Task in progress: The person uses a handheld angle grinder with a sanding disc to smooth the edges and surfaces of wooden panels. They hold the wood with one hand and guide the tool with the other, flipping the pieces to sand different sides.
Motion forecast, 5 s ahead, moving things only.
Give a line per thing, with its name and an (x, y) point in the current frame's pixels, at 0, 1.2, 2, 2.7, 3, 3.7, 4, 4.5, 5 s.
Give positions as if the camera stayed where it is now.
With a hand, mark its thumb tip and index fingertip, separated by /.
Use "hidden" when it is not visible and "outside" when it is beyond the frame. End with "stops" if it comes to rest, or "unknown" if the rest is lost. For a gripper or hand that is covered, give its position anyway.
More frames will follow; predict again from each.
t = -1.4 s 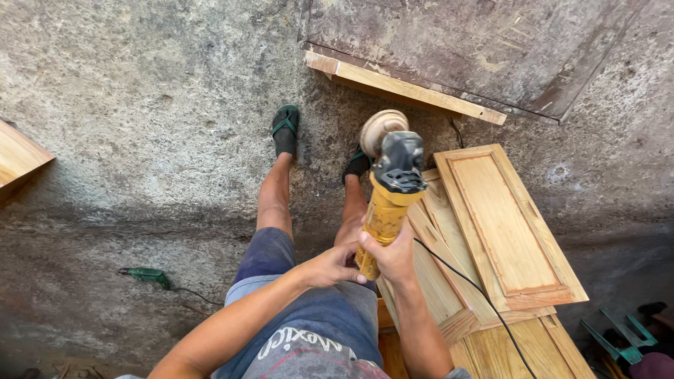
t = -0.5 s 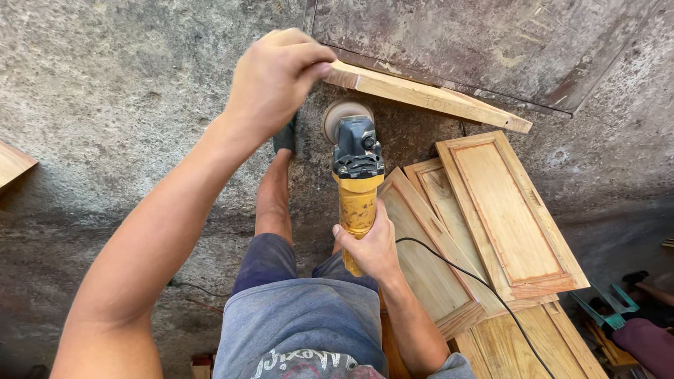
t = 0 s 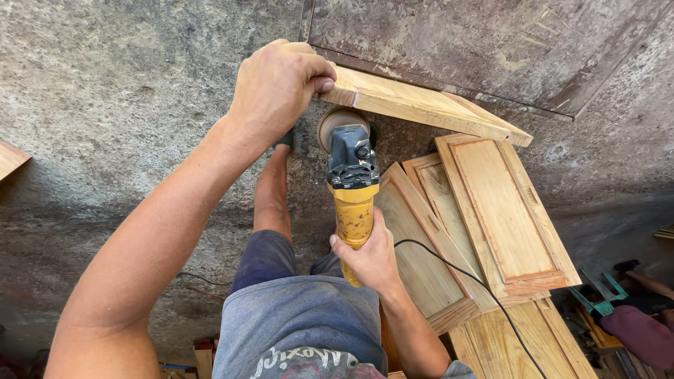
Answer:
yellow and black angle grinder: (353, 196) (363, 200) (348, 197) (420, 206) (457, 211) (497, 241) (503, 250) (506, 240) (527, 258)
light wooden door panel: (421, 104) (418, 105) (412, 107) (405, 106) (409, 106) (416, 96) (405, 83) (332, 59) (357, 121)
left hand: (326, 79)/(325, 78) (323, 87)/(319, 83) (320, 88)/(316, 82) (315, 82)/(314, 79) (322, 77)/(325, 71) (506, 135)/(523, 118) (444, 88)/(449, 82) (385, 75)/(379, 57) (334, 115)/(329, 105)
right hand: (334, 237)/(353, 212) (339, 239)/(361, 215) (330, 237)/(355, 206) (396, 241)/(415, 219) (431, 242)/(445, 223) (465, 262)/(475, 248) (470, 267)/(480, 254) (474, 257)/(482, 246) (492, 269)/(500, 260)

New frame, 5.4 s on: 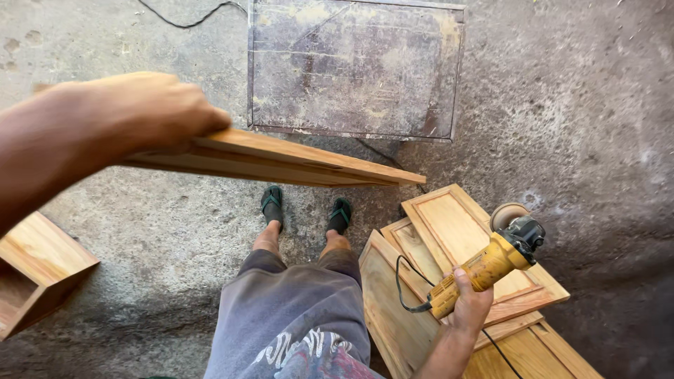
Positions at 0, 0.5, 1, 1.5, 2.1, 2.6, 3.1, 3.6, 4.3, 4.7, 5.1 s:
yellow and black angle grinder: (498, 259) (455, 259) (421, 228) (368, 190) (352, 176) (372, 181) (369, 183) (363, 186) (395, 181) (314, 176) (272, 171)
light wooden door panel: (253, 158) (246, 136) (297, 122) (295, 124) (291, 118) (297, 119) (303, 123) (305, 128) (297, 126) (289, 111) (262, 106)
left hand: (191, 135)/(205, 135) (337, 134)/(336, 131) (363, 135)/(369, 125) (287, 140)/(290, 133) (287, 142)/(288, 135) (285, 141)/(287, 134) (285, 141)/(288, 135) (284, 140)/(287, 135) (285, 141)/(286, 135) (252, 142)/(247, 119) (252, 141)/(253, 128)
right hand: (458, 270)/(465, 266) (420, 280)/(430, 272) (387, 251)/(399, 242) (344, 218)/(359, 205) (331, 202)/(349, 191) (348, 204)/(364, 197) (347, 204)/(364, 194) (342, 205)/(363, 198) (367, 203)/(379, 197) (293, 202)/(309, 187) (254, 196)/(274, 184)

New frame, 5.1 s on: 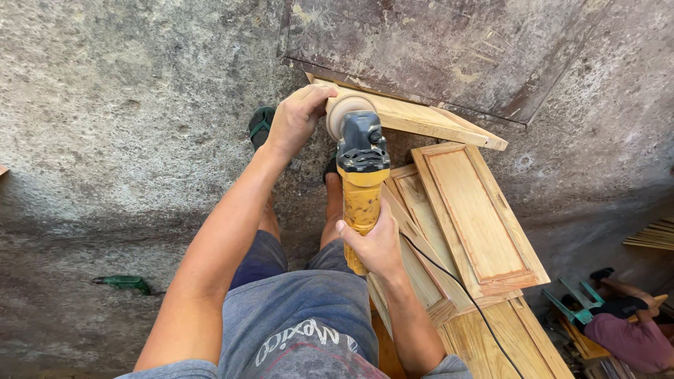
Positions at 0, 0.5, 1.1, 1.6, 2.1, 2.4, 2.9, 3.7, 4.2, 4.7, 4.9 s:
yellow and black angle grinder: (362, 181) (368, 183) (395, 195) (386, 201) (374, 197) (350, 187) (503, 263) (519, 262) (533, 297) (538, 299) (535, 274)
light wooden door panel: (405, 116) (406, 116) (407, 117) (405, 119) (405, 118) (402, 118) (438, 120) (311, 100) (354, 188) (506, 112) (491, 104)
left hand: (323, 106)/(333, 91) (320, 107)/(330, 92) (316, 108)/(329, 92) (309, 108)/(327, 93) (310, 108)/(323, 92) (303, 104)/(315, 87) (424, 142)/(446, 97) (330, 105)/(325, 102) (247, 213)/(261, 161) (379, 95)/(410, 80) (375, 89)/(405, 68)
right hand: (340, 222)/(359, 197) (342, 220)/(364, 196) (367, 229)/(389, 206) (360, 234)/(380, 213) (350, 232)/(371, 210) (334, 229)/(359, 201) (464, 279)/(470, 269) (487, 274)/(491, 265) (497, 303)/(502, 293) (496, 304)/(504, 295) (487, 293)/(503, 279)

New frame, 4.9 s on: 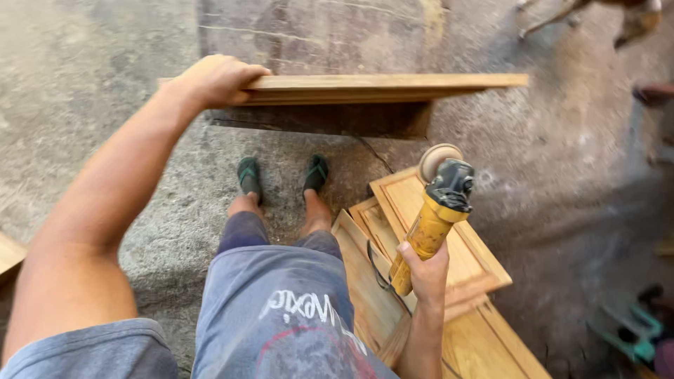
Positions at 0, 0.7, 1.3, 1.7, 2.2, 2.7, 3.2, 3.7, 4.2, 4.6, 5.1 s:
yellow and black angle grinder: (439, 215) (312, 181) (278, 178) (274, 178) (272, 177) (301, 175) (358, 171) (400, 180) (385, 174) (381, 171) (383, 169)
light wooden door panel: (342, 88) (337, 87) (314, 78) (311, 77) (310, 79) (322, 81) (343, 91) (369, 89) (352, 91) (351, 87) (360, 86)
left hand: (247, 96)/(267, 79) (230, 96)/(234, 90) (231, 100)/(236, 100) (232, 103)/(235, 101) (229, 103)/(233, 102) (222, 103)/(225, 100) (210, 112)/(214, 107) (253, 104)/(243, 93) (302, 106)/(311, 92) (297, 103)/(309, 90) (298, 102)/(312, 90)
right hand: (403, 246)/(417, 231) (307, 218)/(320, 190) (275, 213)/(290, 187) (271, 213)/(288, 187) (268, 212)/(284, 184) (292, 211)/(310, 187) (349, 206)/(363, 183) (389, 213)/(401, 194) (378, 207)/(390, 183) (378, 202)/(390, 178) (382, 199)/(391, 175)

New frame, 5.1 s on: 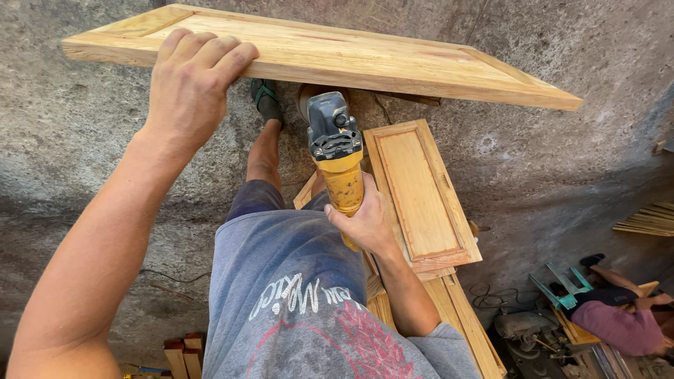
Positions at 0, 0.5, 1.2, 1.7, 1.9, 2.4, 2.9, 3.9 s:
yellow and black angle grinder: (340, 166) (396, 173) (444, 183) (434, 173) (431, 171) (451, 173) (502, 178) (436, 177)
light wooden door panel: (321, 55) (332, 61) (365, 64) (380, 61) stops
left hand: (220, 67)/(243, 52) (230, 71)/(242, 65) (317, 76)/(329, 72) (328, 72)/(346, 69) (327, 73)/(345, 70) (328, 76)/(342, 74) (318, 83)/(334, 77) (341, 74)/(357, 69)
right hand: (327, 208)/(349, 174) (377, 212)/(396, 187) (424, 219)/(441, 195) (422, 209)/(437, 183) (420, 207)/(434, 180) (436, 208)/(451, 184) (478, 208)/(493, 186) (421, 212)/(440, 186)

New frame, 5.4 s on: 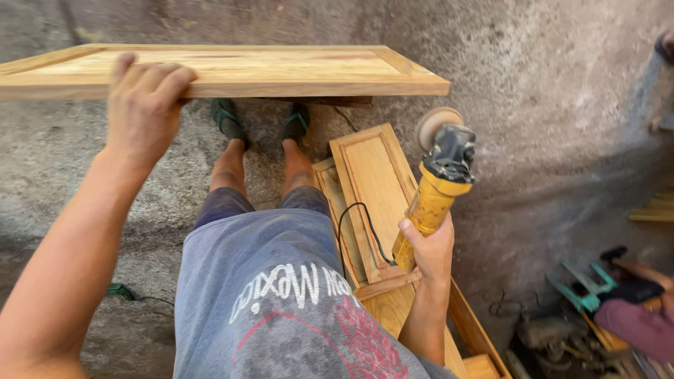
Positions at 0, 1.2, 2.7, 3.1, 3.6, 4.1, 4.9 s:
yellow and black angle grinder: (439, 189) (6, 162) (100, 170) (37, 173) outside (135, 169) (105, 175)
light wooden door panel: (226, 71) (49, 76) (56, 71) (52, 69) (24, 65) (73, 66) (58, 61)
left hand: (177, 88)/(184, 83) outside outside outside outside outside outside
right hand: (404, 221)/(422, 200) (1, 220)/(31, 180) (81, 217)/(110, 184) (21, 226)/(52, 188) outside/(16, 182) (109, 215)/(140, 188) (76, 221)/(113, 191)

